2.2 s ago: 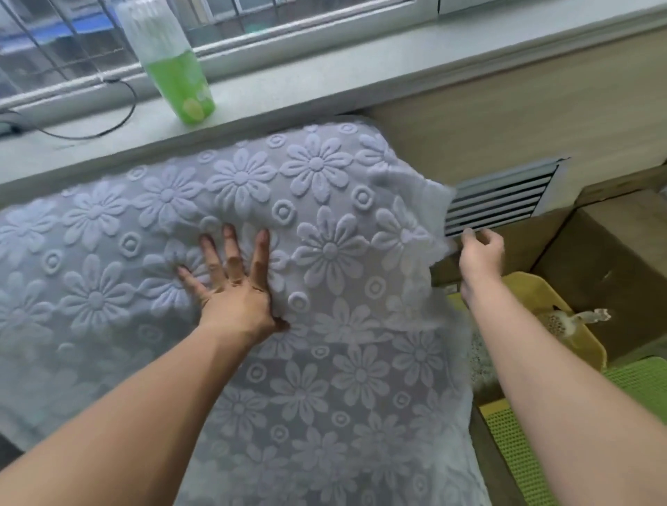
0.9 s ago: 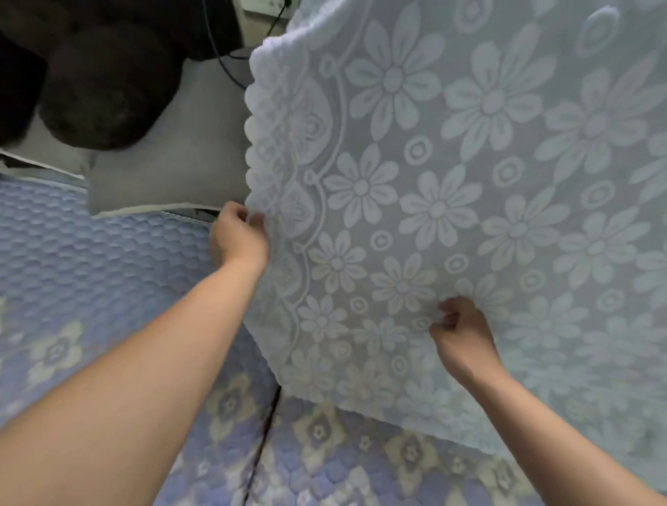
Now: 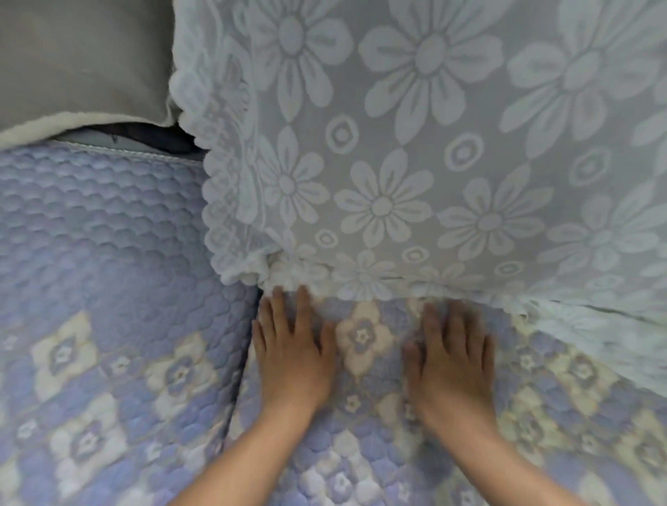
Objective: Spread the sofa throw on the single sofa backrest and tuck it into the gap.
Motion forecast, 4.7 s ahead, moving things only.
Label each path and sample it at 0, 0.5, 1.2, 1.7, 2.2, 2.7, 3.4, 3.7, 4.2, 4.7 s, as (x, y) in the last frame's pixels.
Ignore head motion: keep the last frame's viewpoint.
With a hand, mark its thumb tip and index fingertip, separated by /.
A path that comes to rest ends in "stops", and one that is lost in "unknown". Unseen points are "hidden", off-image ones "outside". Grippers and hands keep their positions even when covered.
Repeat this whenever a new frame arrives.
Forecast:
white floral lace throw: (459, 146) (456, 140) (419, 137) (407, 137) (447, 152) (520, 143) (585, 201) (637, 188) (623, 186) outside
left hand: (328, 324)/(301, 290) (341, 284)/(318, 250) (265, 223)/(279, 212) (267, 151)/(292, 160) (260, 194)/(283, 186) (484, 325)/(469, 283) (574, 302)/(534, 285) (652, 346)/(616, 310) outside/(628, 279) outside/(648, 326)
right hand: (415, 343)/(433, 310) (392, 326)/(410, 291) (369, 278)/(384, 275) (365, 277)/(379, 259) (365, 281)/(375, 271) (562, 360)/(586, 330) outside outside outside/(664, 299) outside

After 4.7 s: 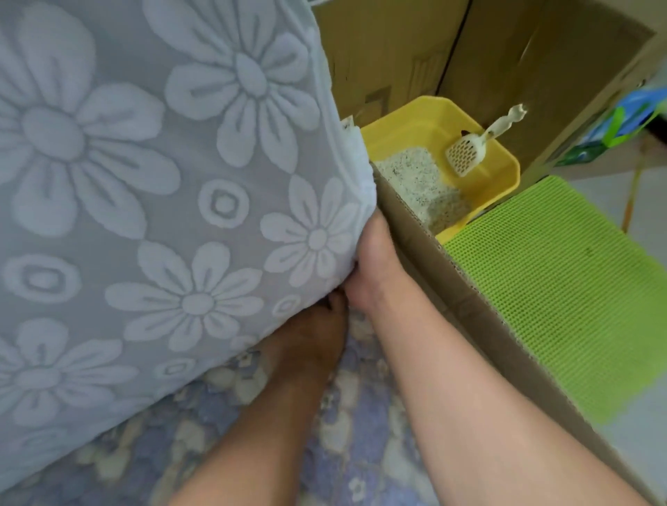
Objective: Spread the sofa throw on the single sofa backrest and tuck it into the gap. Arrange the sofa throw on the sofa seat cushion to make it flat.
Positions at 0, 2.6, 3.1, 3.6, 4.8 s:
white floral lace throw: (156, 198) hidden hidden (134, 259) (134, 259)
small purple quilted seat cover: (177, 438) (177, 438) (177, 438) (177, 438) outside

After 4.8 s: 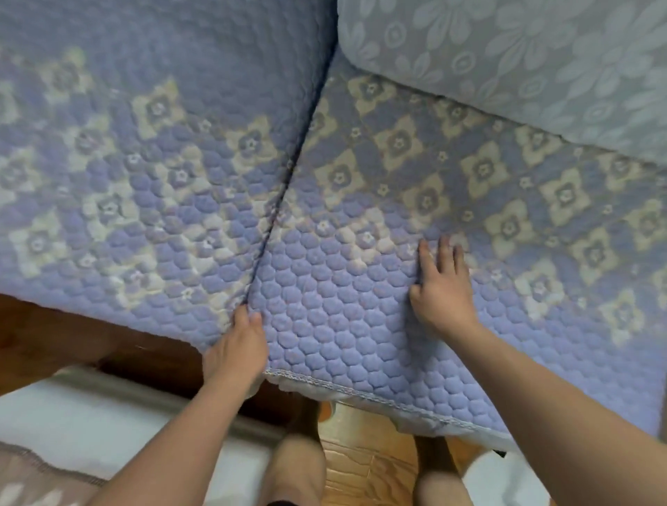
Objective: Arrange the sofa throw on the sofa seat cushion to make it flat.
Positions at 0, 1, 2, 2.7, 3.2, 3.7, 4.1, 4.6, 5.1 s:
small purple quilted seat cover: (479, 250) (456, 254) (495, 274) (463, 283) (350, 260) (342, 253) (336, 243) (338, 235) (339, 225)
left hand: (253, 317)/(243, 310) (485, 375)/(479, 333) (495, 377)/(499, 340) (292, 426)/(291, 374) (227, 404)/(229, 395) (250, 373)/(260, 378) (208, 363)/(213, 363) (232, 341)/(253, 337) (226, 342)/(236, 343)
right hand: (418, 281)/(425, 242) (649, 385)/(647, 378) (656, 416)/outside (350, 352)/(338, 321) (245, 367)/(242, 330) (249, 355)/(242, 323) (240, 350)/(249, 329) (238, 348)/(256, 337) (239, 339)/(258, 336)

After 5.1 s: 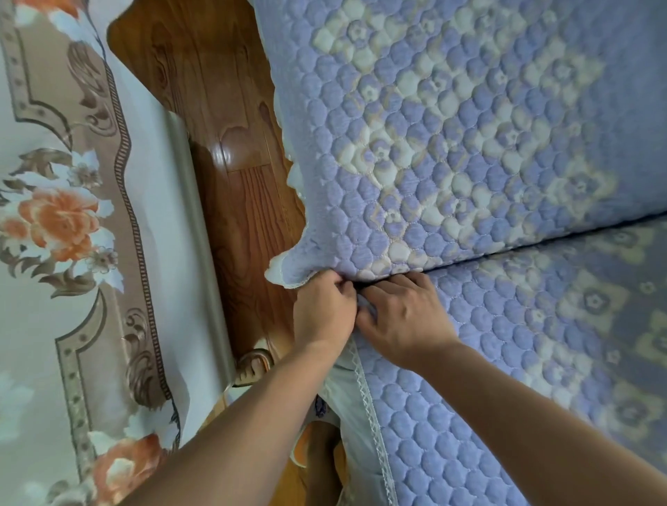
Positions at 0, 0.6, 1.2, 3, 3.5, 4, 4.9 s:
small purple quilted seat cover: (584, 344) (579, 348) (583, 344) (565, 378) (554, 338) (536, 325) (542, 342)
long purple quilted seat cover: (479, 120) (479, 120) (479, 120) (460, 120) (439, 115) (421, 110) (422, 139)
left hand: (345, 281)/(346, 289) (325, 296)/(331, 287) (359, 275)/(356, 265) (362, 279)/(359, 275) unknown
right hand: (366, 297)/(378, 313) (404, 290)/(408, 291) (395, 289)/(390, 287) (334, 325)/(345, 336) (347, 284)/(350, 294) (322, 288)/(319, 261) (335, 288)/(346, 304)

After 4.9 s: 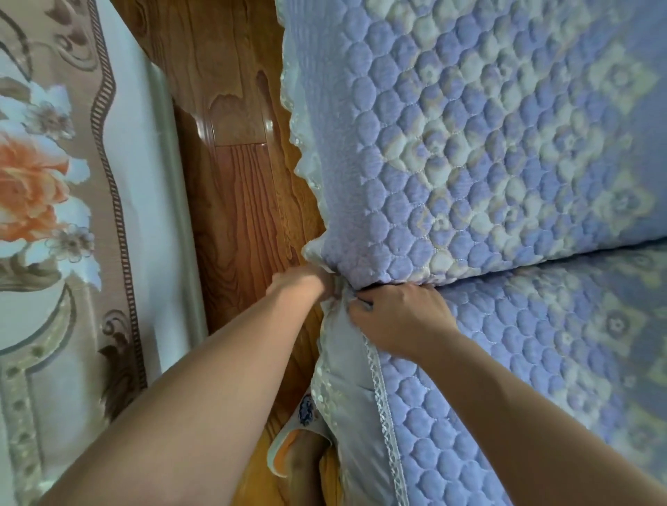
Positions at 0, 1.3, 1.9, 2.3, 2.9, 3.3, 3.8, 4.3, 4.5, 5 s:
small purple quilted seat cover: (584, 365) (639, 405) (609, 405) (605, 410) (605, 410) (605, 410) (622, 415) (604, 402) (629, 387) outside
long purple quilted seat cover: (490, 130) (529, 145) (506, 150) (489, 147) (483, 144) (491, 145) (503, 130) (500, 140) outside outside
left hand: (329, 285)/(318, 286) (335, 284)/(335, 269) (258, 325)/(278, 300) (291, 325)/(292, 308) (345, 286)/(329, 270) (353, 290)/(357, 293) (393, 295)/(397, 314) (351, 293)/(363, 288) (357, 306)/(353, 296) (409, 320)/(359, 284)
right hand: (359, 294)/(367, 312) (408, 319)/(416, 323) (372, 332)/(369, 326) (358, 313)/(362, 302) (383, 298)/(362, 295) (364, 292)/(362, 295) (359, 344)/(375, 347) (394, 320)/(409, 311) (404, 308)/(420, 301) (517, 430)/(540, 396)

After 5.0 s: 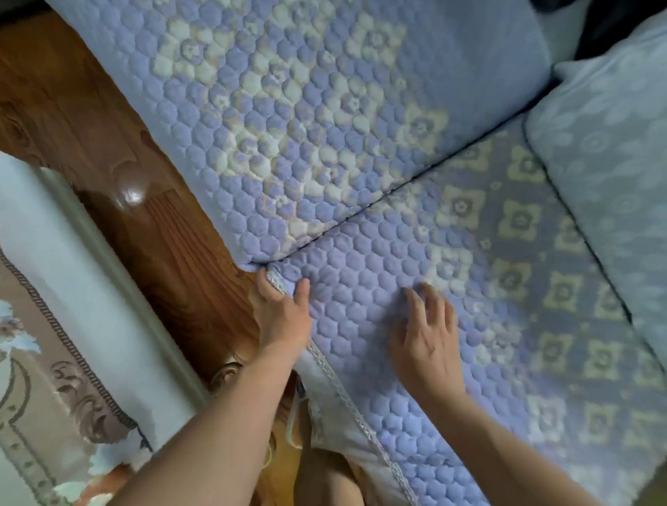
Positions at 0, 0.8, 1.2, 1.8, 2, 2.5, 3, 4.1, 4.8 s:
small purple quilted seat cover: (490, 344) (533, 365) (477, 340) stops
left hand: (304, 280)/(261, 270) (391, 363)/(418, 316) (347, 148)/(351, 109) (297, 57)/(301, 39) (307, 92)/(341, 71) (448, 354)/(468, 346) (417, 467)/(442, 486) (202, 0)/outside outside
right hand: (402, 323)/(407, 293) (475, 374)/(491, 330) (443, 230)/(450, 217) (445, 157)/(473, 154) (471, 358)/(480, 387) (531, 428)/(550, 438) outside (397, 80)/(426, 105) outside

